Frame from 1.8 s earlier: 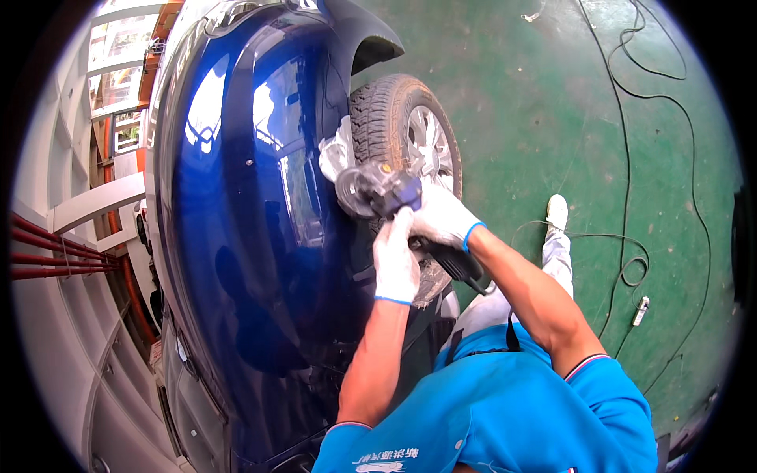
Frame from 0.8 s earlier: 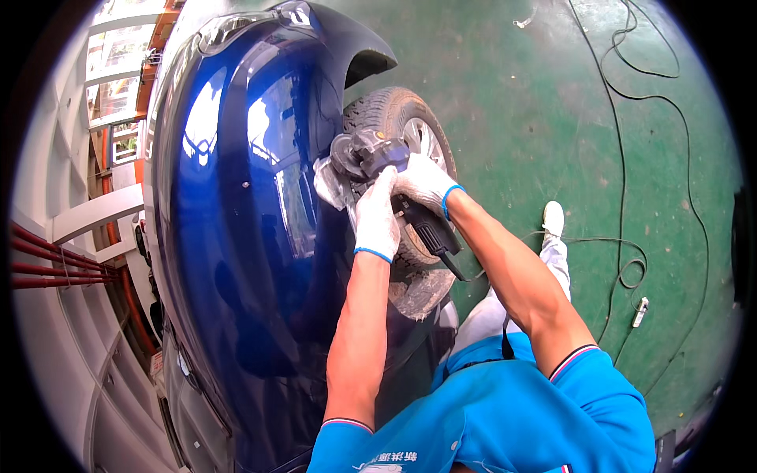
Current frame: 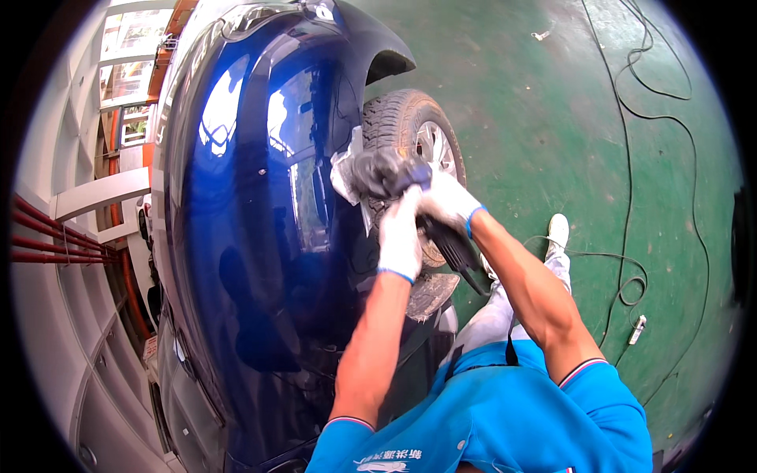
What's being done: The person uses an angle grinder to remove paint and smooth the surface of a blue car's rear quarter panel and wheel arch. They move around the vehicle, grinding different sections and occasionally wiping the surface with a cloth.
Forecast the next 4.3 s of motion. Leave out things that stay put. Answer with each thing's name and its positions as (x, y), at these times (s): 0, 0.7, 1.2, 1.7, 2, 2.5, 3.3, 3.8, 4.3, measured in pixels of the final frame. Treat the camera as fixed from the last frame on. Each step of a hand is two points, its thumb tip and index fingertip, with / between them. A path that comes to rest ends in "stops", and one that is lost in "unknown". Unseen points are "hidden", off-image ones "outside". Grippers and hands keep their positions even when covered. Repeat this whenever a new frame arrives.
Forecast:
blue and black angle grinder: (416, 195) (413, 211) (412, 203) (465, 229) (471, 225) (422, 213) (419, 213) (420, 194) (479, 231)
left hand: (410, 189)/(418, 189) (404, 215)/(414, 209) (407, 211)/(416, 203) (437, 267)/(419, 245) (379, 275)/(370, 233) (415, 230)/(423, 225) (418, 230)/(403, 221) (413, 212)/(404, 204) (356, 162)/(348, 121)
right hand: (405, 199)/(409, 191) (400, 220)/(408, 196) (406, 221)/(413, 193) (454, 240)/(460, 227) (459, 237)/(465, 222) (412, 227)/(427, 207) (405, 224)/(407, 206) (405, 207)/(415, 198) (468, 239)/(471, 232)

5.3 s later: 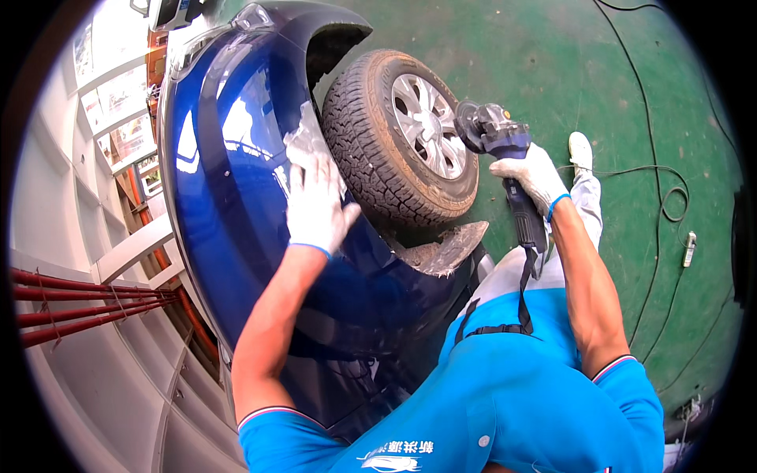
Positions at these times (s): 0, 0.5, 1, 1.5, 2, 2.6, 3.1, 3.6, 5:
blue and black angle grinder: (509, 156) (430, 205) (414, 214) (412, 200) (414, 204) (406, 206) (392, 178) (410, 207) (412, 198)
left hand: (358, 210)/(335, 165) (434, 241)/(443, 227) (415, 216)/(424, 201) (412, 207)/(420, 195) (415, 210)/(425, 200) (403, 204)/(412, 195) (392, 185)/(404, 180) (406, 206)/(414, 195) (409, 199)/(422, 194)
right hand: (495, 166)/(501, 157) (430, 225)/(443, 197) (410, 225)/(430, 203) (404, 213)/(425, 194) (406, 219)/(424, 197) (394, 218)/(403, 195) (381, 198)/(395, 181) (398, 218)/(408, 195) (402, 213)/(414, 199)

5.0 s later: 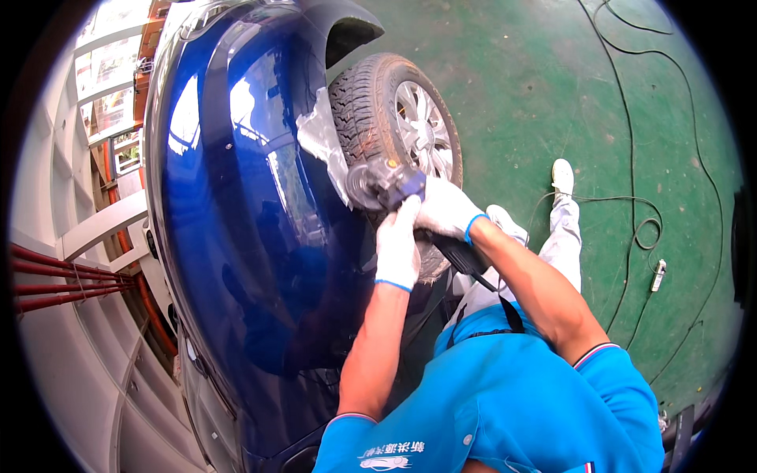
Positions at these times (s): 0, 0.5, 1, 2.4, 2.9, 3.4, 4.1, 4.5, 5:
blue and black angle grinder: (414, 201) (400, 175) (484, 167) hidden (563, 97) (536, 108) (426, 161) (421, 184) (393, 191)
left hand: (413, 201)/(423, 199) (397, 170)/(405, 174) (500, 262)/(498, 221) (372, 243)/(349, 202) (357, 212)/(342, 190) (389, 232)/(379, 207) (503, 264)/(479, 223) (504, 287)/(479, 243) (471, 279)/(443, 235)
right hand: (404, 214)/(414, 202) (391, 189)/(394, 182) (465, 175)/(467, 175) unknown

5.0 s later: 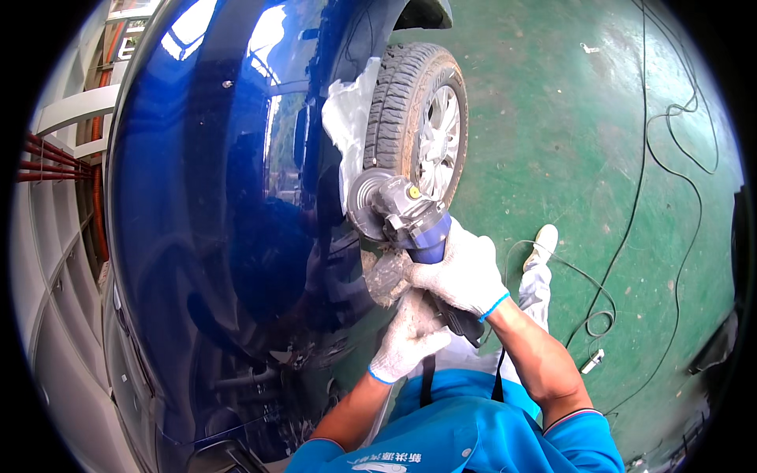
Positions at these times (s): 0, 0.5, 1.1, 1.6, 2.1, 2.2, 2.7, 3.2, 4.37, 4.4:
blue and black angle grinder: (423, 240) (423, 222) (454, 245) (536, 233) (626, 192) (620, 195) (596, 187) (577, 186) stops
left hand: (446, 337)/(433, 279) (447, 322)/(432, 264) (480, 343)/(454, 283) (537, 329)/(554, 292) (451, 323)/(439, 314) (442, 335)/(432, 333) (442, 309)/(435, 308) (458, 251)/(454, 247) (568, 372)/(571, 368) (570, 381)/(573, 375)
right hand: (415, 265)/(430, 224) (411, 254)/(423, 208) (451, 265)/(460, 241) (546, 232)/(544, 236) (637, 189)/(632, 178) (629, 190)/(625, 180) (598, 187)/(605, 179) (543, 353)/(542, 357) (450, 413)/(448, 409) (447, 413)/(445, 409)

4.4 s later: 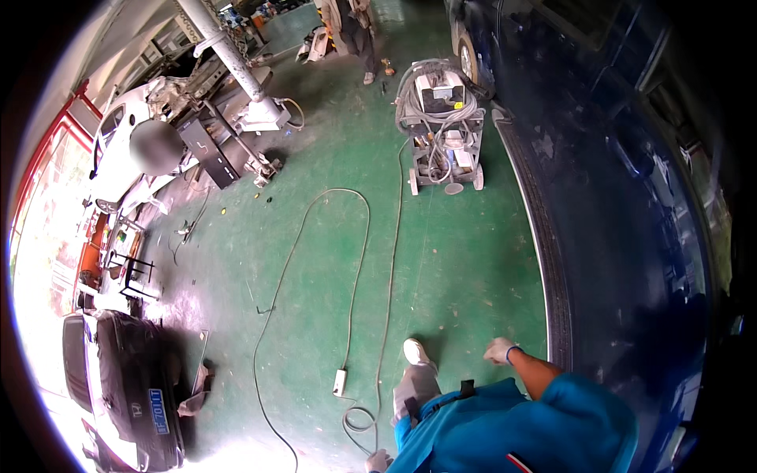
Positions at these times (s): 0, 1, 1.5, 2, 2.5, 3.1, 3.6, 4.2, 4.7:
spot welding machine on wheeled cart: (440, 127) (440, 127) (440, 125) (440, 109) (439, 113) (442, 108) (430, 86) stops
grey ground cable with brass clamp: hidden hidden (414, 41) (414, 41) (422, 40) (416, 42) (428, 35) (419, 44) (424, 51)
black welding gun with wrapped cable: hidden (473, 85) (473, 85) (473, 85) (468, 79) (469, 83) (462, 67) (462, 76) (466, 80)
left hand: (389, 454)/(386, 452) (344, 136)/(340, 139) (416, 69)/(416, 72) (445, 57)/(450, 63) (452, 66)/(452, 72) (460, 74)/(463, 84) (444, 72)/(455, 82) (449, 78)/(454, 92) (449, 86)/(455, 98)
right hand: (482, 359)/(485, 358) (437, 169)/(438, 169) (437, 107)/(447, 114) (431, 92)/(435, 101) (430, 100)/(430, 107) (424, 87)/(417, 102) (412, 60)/(406, 64) (418, 67)/(412, 70) (417, 70)/(413, 74)

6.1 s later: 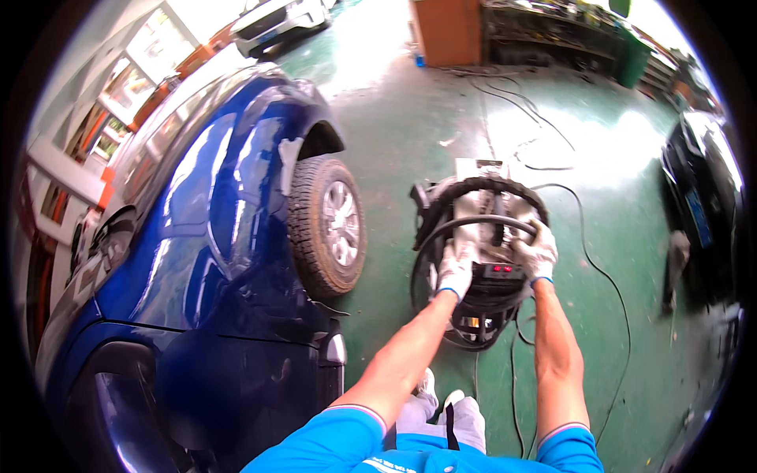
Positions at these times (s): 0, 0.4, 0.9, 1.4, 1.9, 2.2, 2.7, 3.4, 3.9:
spot welding machine on wheeled cart: (483, 254) (471, 203) (469, 188) stops
grey ground cable with brass clamp: (473, 219) (449, 167) (448, 140) (447, 145) (441, 147) (399, 192) (378, 246) (341, 204) (320, 201)
black welding gun with wrapped cable: (422, 206) (425, 161) (437, 126) (432, 129) (439, 139) (448, 152) (446, 132) (561, 256) (449, 187)
left hand: (470, 239)/(449, 235) (454, 179)/(441, 184) (438, 156)/(430, 161) (416, 168)/(412, 164) (507, 159)/(511, 154) (407, 188)/(409, 186) (360, 257)/(357, 253) (353, 208)/(354, 197) (339, 198)/(341, 204)
right hand: (517, 234)/(534, 216) (500, 186)/(519, 176) (482, 169)/(504, 163) (486, 137)/(500, 128) (448, 124)/(442, 118) (450, 137)/(444, 136) (456, 118)/(453, 117) (567, 287)/(564, 282) (476, 198)/(439, 203)

